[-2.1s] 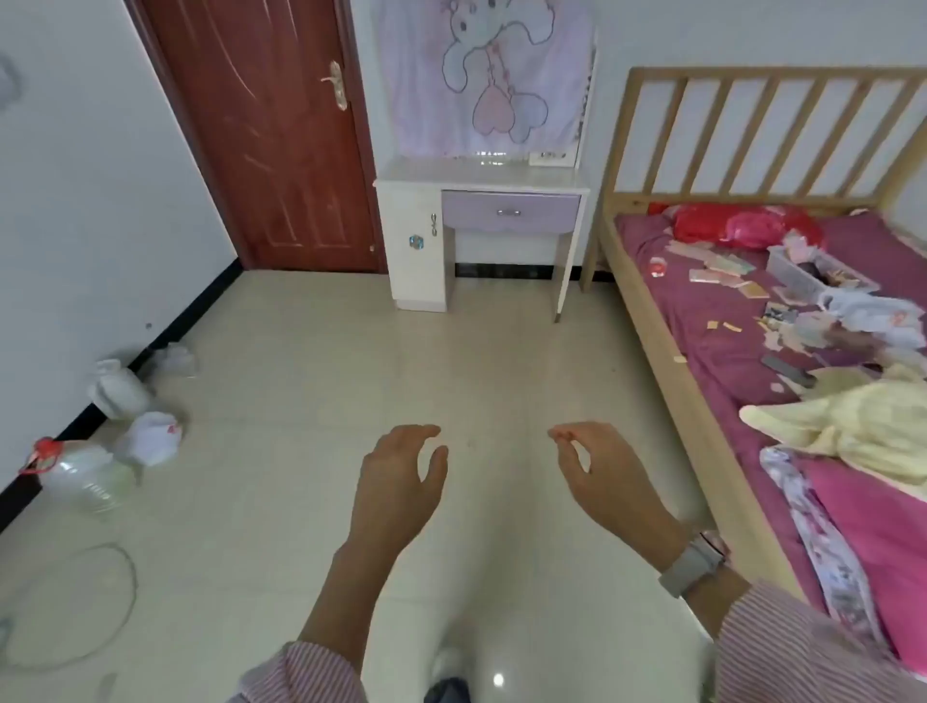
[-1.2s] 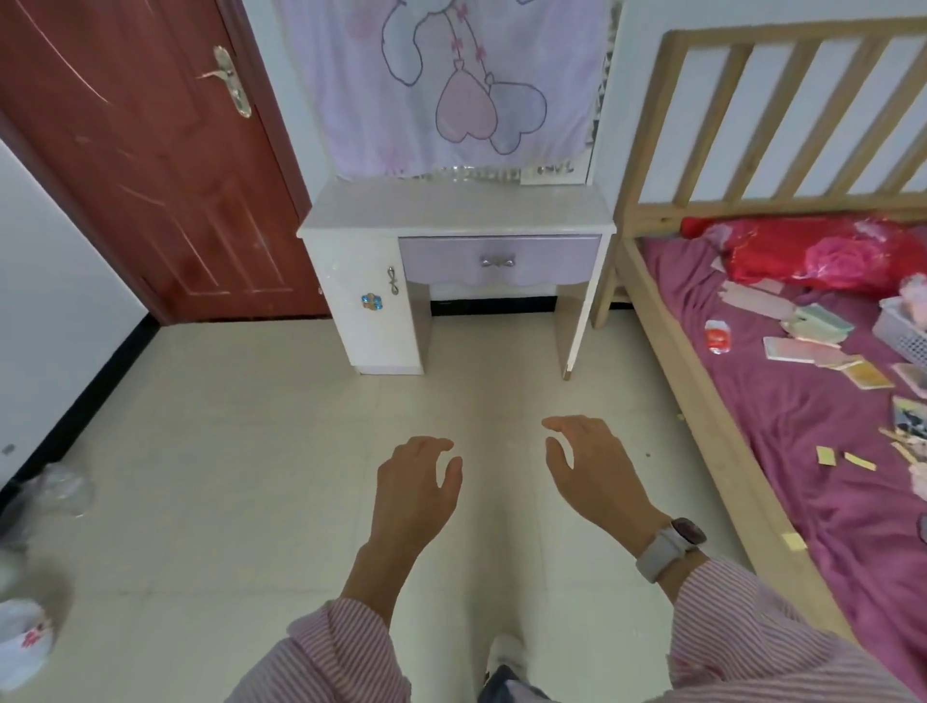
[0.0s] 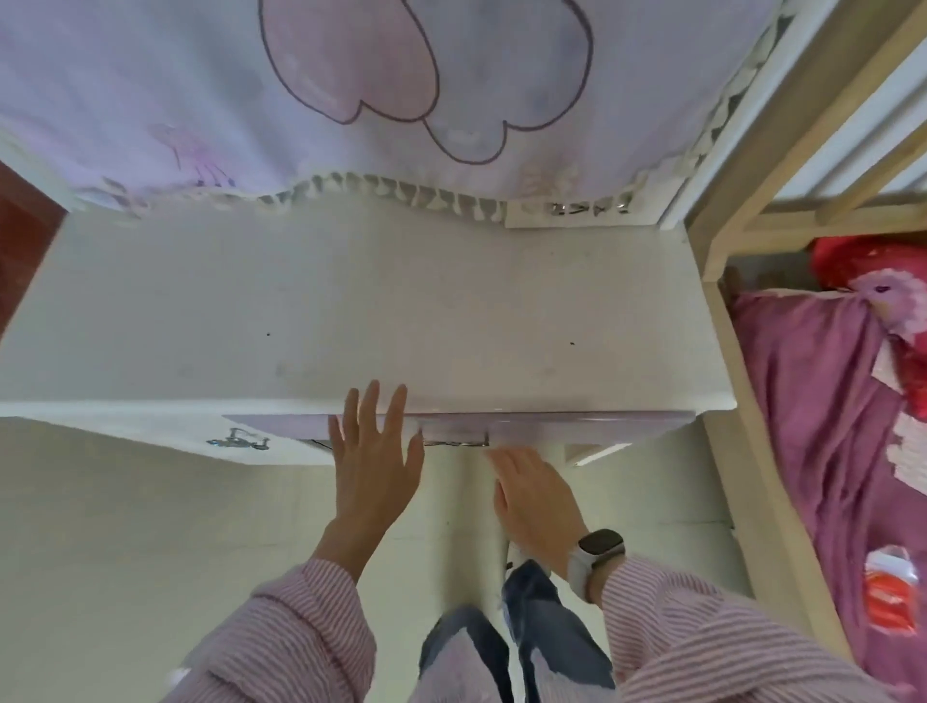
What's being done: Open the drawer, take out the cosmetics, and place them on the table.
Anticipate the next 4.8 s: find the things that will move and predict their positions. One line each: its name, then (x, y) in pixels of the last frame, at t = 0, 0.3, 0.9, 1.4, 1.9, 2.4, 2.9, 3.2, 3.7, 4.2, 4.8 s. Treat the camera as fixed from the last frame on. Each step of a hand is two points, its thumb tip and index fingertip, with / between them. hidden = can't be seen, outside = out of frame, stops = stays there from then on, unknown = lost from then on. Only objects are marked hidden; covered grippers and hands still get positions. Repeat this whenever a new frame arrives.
purple-fronted drawer: (463, 429) (469, 426) (460, 429) (444, 437) (442, 446) (436, 478) (439, 485) (425, 481) (406, 466) stops
black rectangular compact: hidden hidden hidden hidden hidden (399, 442) (399, 442) (399, 442) (416, 443) (436, 465) (398, 431)
small square mauve compact: hidden hidden hidden (371, 484) (371, 484) (371, 484) (371, 484) (371, 484) (371, 484) (386, 487) (338, 463)
beige cosmetic tube: hidden hidden hidden hidden hidden (329, 466) (329, 466) (329, 466) (356, 470) (378, 474) (338, 449)
left hand: (415, 439)/(401, 395) (382, 426)/(377, 382) (374, 439)/(368, 394) (370, 453)/(369, 442) (369, 479)/(365, 463) (364, 536)/(358, 526) (365, 556)/(366, 543) (368, 534)/(367, 529) (399, 497)/(393, 457) (403, 503)/(396, 461) (367, 479)/(374, 442)
right hand: (499, 498)/(487, 467) (468, 489)/(455, 457) (457, 467)/(449, 475) (448, 504)/(437, 481) (479, 476)/(470, 462) (475, 537)/(465, 524) (489, 557)/(474, 540) (450, 536)/(462, 531) (423, 479)/(464, 446) (469, 484)/(475, 462) (436, 441)/(434, 430)

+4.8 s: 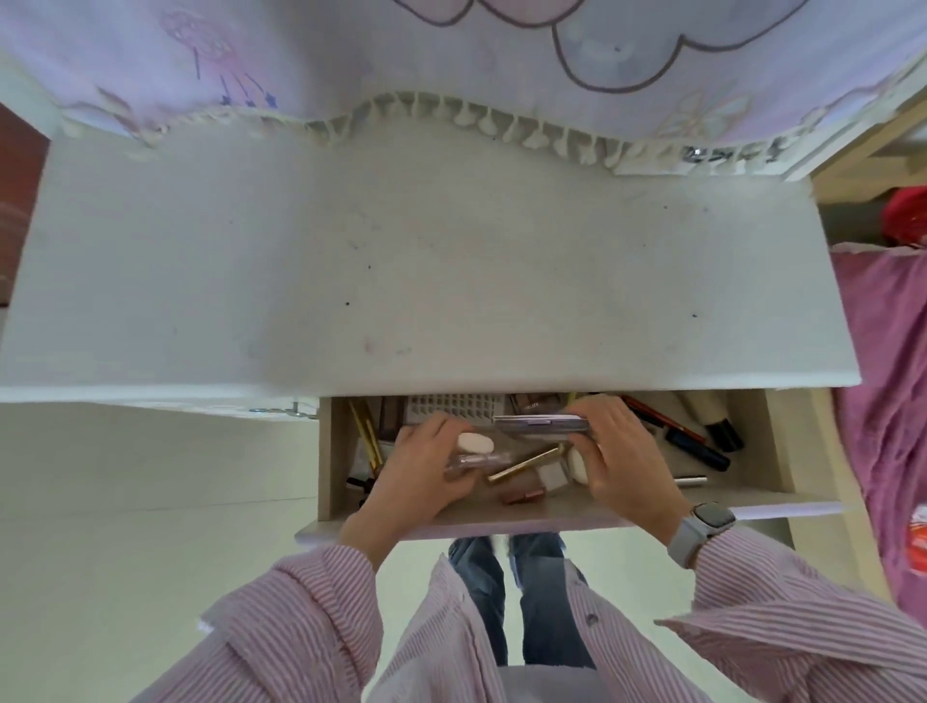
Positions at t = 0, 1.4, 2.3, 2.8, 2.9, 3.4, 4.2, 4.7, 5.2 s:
black rectangular compact: (540, 425) (326, 154) stops
small square mauve compact: (478, 462) (269, 138) (275, 150) stops
beige cosmetic tube: (463, 442) (234, 192) stops
pair of yellow makeup brushes: (365, 435) hidden hidden (363, 431) (363, 429) (370, 466) (300, 467) (346, 299) (417, 208)
white tube with black cap: (410, 467) (410, 467) (410, 467) (410, 467) (410, 467) (410, 467) (387, 490) (406, 327) (429, 177)
pink lip gloss tube: (420, 432) (420, 432) (420, 432) (420, 432) (420, 432) (420, 432) (403, 491) (433, 333) (448, 176)
left hand: (478, 465)/(477, 424) (267, 132)/(254, 109) (347, 430)/(358, 414) (353, 483)/(381, 459) (331, 496)/(355, 477) (369, 470)/(377, 476) (311, 456)/(326, 447) (329, 298)/(328, 257) (400, 175)/(384, 140)
right hand: (570, 431)/(562, 417) (324, 196)/(331, 169) (434, 430)/(424, 416) (443, 465)/(436, 432) (449, 467)/(441, 438) (458, 459)/(457, 448) (400, 485)/(400, 465) (405, 338)/(416, 345) (429, 165)/(438, 175)

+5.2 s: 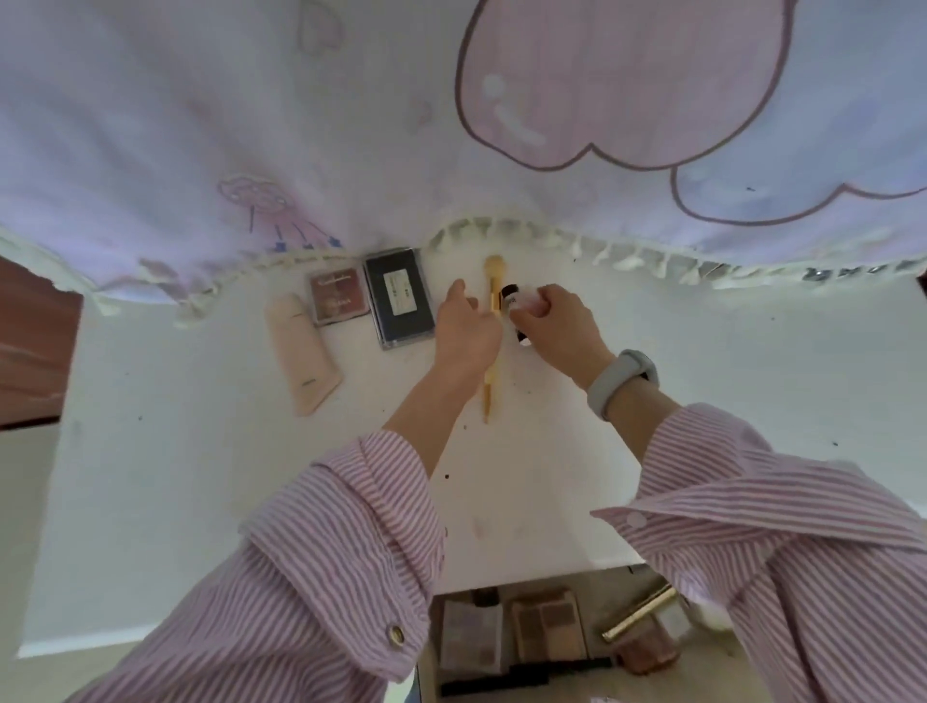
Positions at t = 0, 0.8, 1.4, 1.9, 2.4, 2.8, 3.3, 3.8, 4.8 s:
pair of yellow makeup brushes: (491, 333) (475, 305) (469, 310) stops
white tube with black cap: (516, 312) (494, 297) stops
clear pastel eyeshadow palette: (472, 635) (472, 635) (472, 635) (483, 639) (480, 653) (491, 655) (540, 599) (583, 365) (554, 319)
peach-brown contour palette: (547, 626) (547, 626) (547, 626) (547, 626) (540, 636) (537, 647) (625, 617) (656, 367) (625, 311)
thin black makeup pencil: (562, 668) (562, 668) (562, 668) (541, 674) (524, 651) (524, 661) (619, 584) (692, 334) (683, 323)
left hand: (485, 314)/(457, 272) (494, 363)/(493, 325) (505, 663)/(515, 652) (476, 651)/(488, 586) (468, 660)/(489, 627) (467, 658)/(494, 628) (509, 584)/(504, 527) (558, 351)/(533, 307) (604, 376)/(592, 340)
right hand: (518, 301)/(525, 307) (517, 308)/(513, 279) (579, 638)/(558, 616) (567, 663)/(563, 652) (566, 615)/(545, 578) (540, 632)/(541, 599) (642, 603)/(626, 579) (696, 384)/(677, 366) (697, 356)/(700, 330)

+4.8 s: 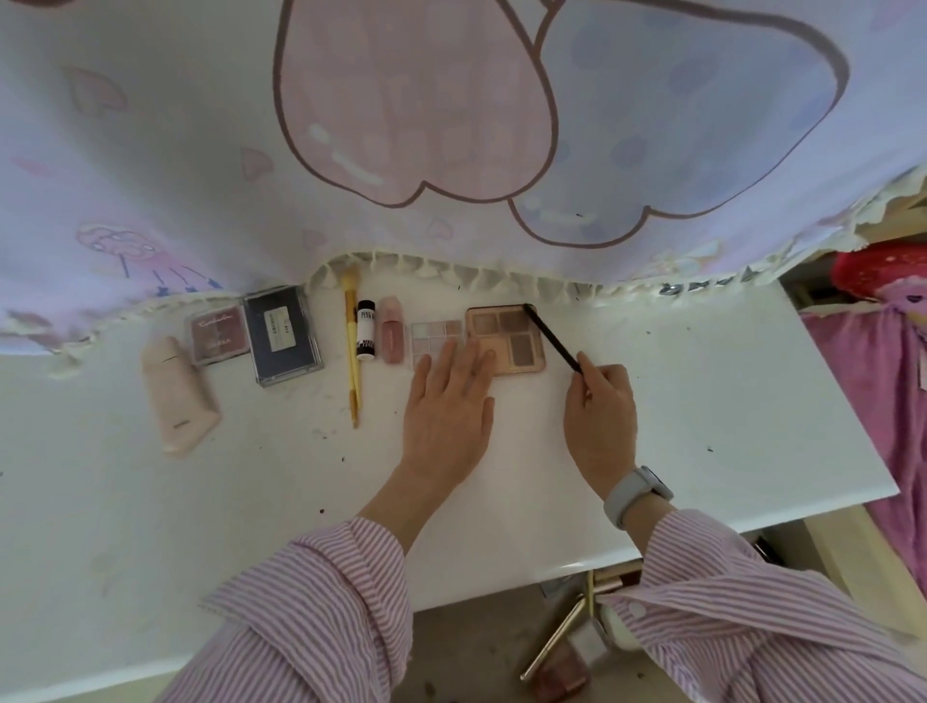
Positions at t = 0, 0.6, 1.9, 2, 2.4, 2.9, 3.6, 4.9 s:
black eyeliner pen: outside outside outside outside (378, 646) (232, 465) (254, 435) (271, 443)
gold mascara tube: (553, 639) (553, 639) (546, 685) (544, 684) (492, 661) (304, 448) (323, 412) (331, 423)
pink blush compact: (558, 677) (558, 677) hidden hidden (474, 674) (296, 458) (296, 430) (296, 430)
white oval bottle: (620, 623) (620, 623) (620, 623) (620, 623) (620, 623) (620, 623) (620, 623) (639, 614)
left hand: (483, 399)/(478, 363) (493, 469)/(495, 430) outside/(433, 693) outside/(433, 690) (368, 659)/(378, 628) (218, 474)/(215, 449) (277, 485)/(270, 437) (588, 641)/(573, 596)
right hand: (573, 372)/(577, 347) (571, 428)/(570, 396) (530, 691)/(541, 661) (527, 697)/(538, 666) (453, 685)/(445, 680) (269, 454)/(303, 419) (325, 440)/(320, 397) (653, 622)/(641, 560)

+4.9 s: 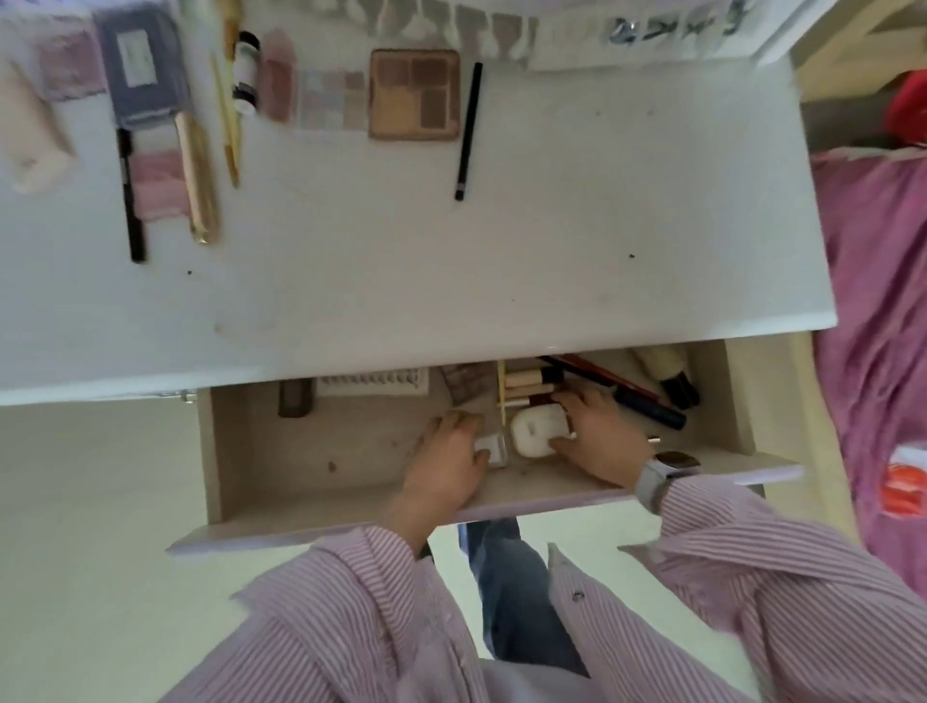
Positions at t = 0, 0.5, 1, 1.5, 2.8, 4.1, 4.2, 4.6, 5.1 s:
small clear square case: (490, 449) (489, 451) (315, 315) (317, 194) (308, 194) stops
white oval bottle: (542, 431) (537, 445) (465, 305) (365, 182) stops
grey eyeshadow palette: (469, 381) (469, 381) (469, 381) (469, 381) (462, 380) (461, 395) (455, 395) (440, 403) (438, 413)
yellow eyeshadow brush: (501, 391) (501, 391) (501, 391) (501, 391) (501, 391) (547, 392) (542, 402) (534, 404) (482, 424)
bunch of makeup pens and concealer sticks: (533, 384) (533, 384) (533, 384) (533, 384) (522, 419) (581, 413) (578, 414) (570, 415) (562, 416)
left hand: (482, 444)/(481, 409) (496, 448)/(489, 437) (313, 299)/(303, 253) (304, 198)/(273, 147) (488, 404)/(487, 383) (497, 424)/(498, 398) (482, 431)/(474, 426) (476, 426)/(466, 426) (443, 437)/(418, 423)
right hand: (549, 435)/(555, 385) (547, 448)/(539, 419) (472, 290)/(470, 269) (388, 208)/(403, 183) (552, 401)/(543, 392) (595, 414)/(590, 396) (588, 417)/(585, 397) (580, 418)/(573, 393) (567, 424)/(567, 405)

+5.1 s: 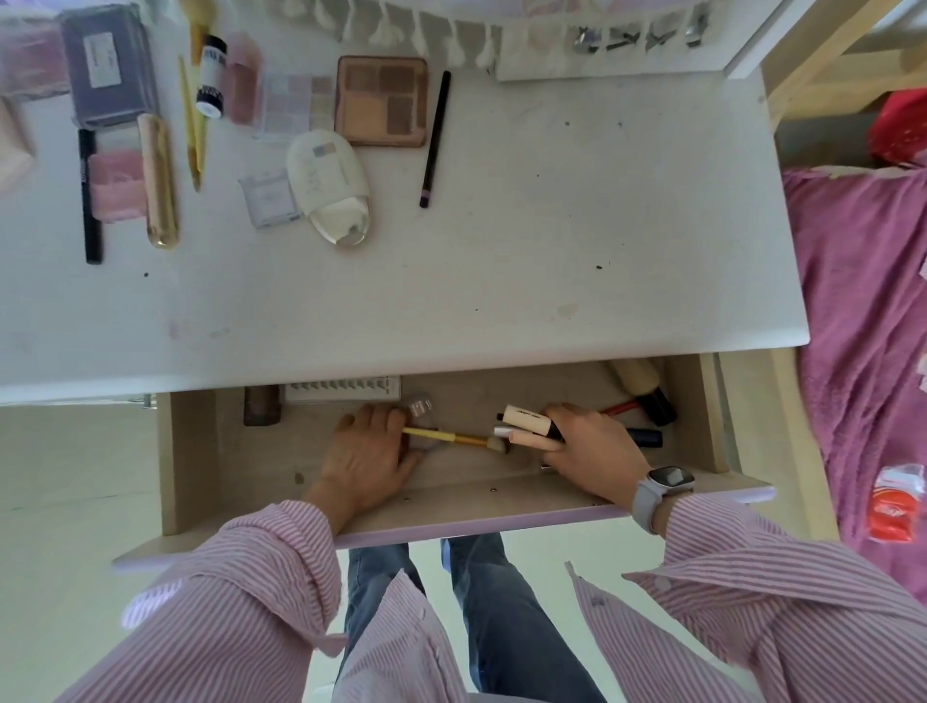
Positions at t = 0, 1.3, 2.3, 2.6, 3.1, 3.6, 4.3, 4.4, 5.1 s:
grey eyeshadow palette: (410, 425) (431, 299) (492, 212) (473, 213) (473, 198) (469, 210) stops
yellow eyeshadow brush: (452, 436) (456, 250) (443, 146) stops
bunch of makeup pens and concealer sticks: (536, 431) (612, 247) (544, 201) (543, 204) (544, 203) (544, 197) stops
silver makeup pen: (591, 460) (591, 460) (591, 460) (591, 460) (591, 460) (591, 460) (591, 460) (591, 460) (581, 442)
left hand: (414, 449)/(389, 434) (458, 317)/(382, 309) (503, 257)/(465, 210) (481, 254)/(448, 219) (537, 267)/(511, 216) (544, 255)/(525, 208) (560, 437)/(564, 411) (577, 446)/(579, 413) (519, 444)/(508, 461)
right hand: (538, 438)/(540, 419) (588, 260)/(598, 263) (559, 206)/(562, 164) (539, 233)/(556, 177) (591, 200)/(580, 168) (595, 193)/(570, 170) (672, 428)/(658, 399) (662, 426)/(662, 390) (619, 418)/(640, 409)

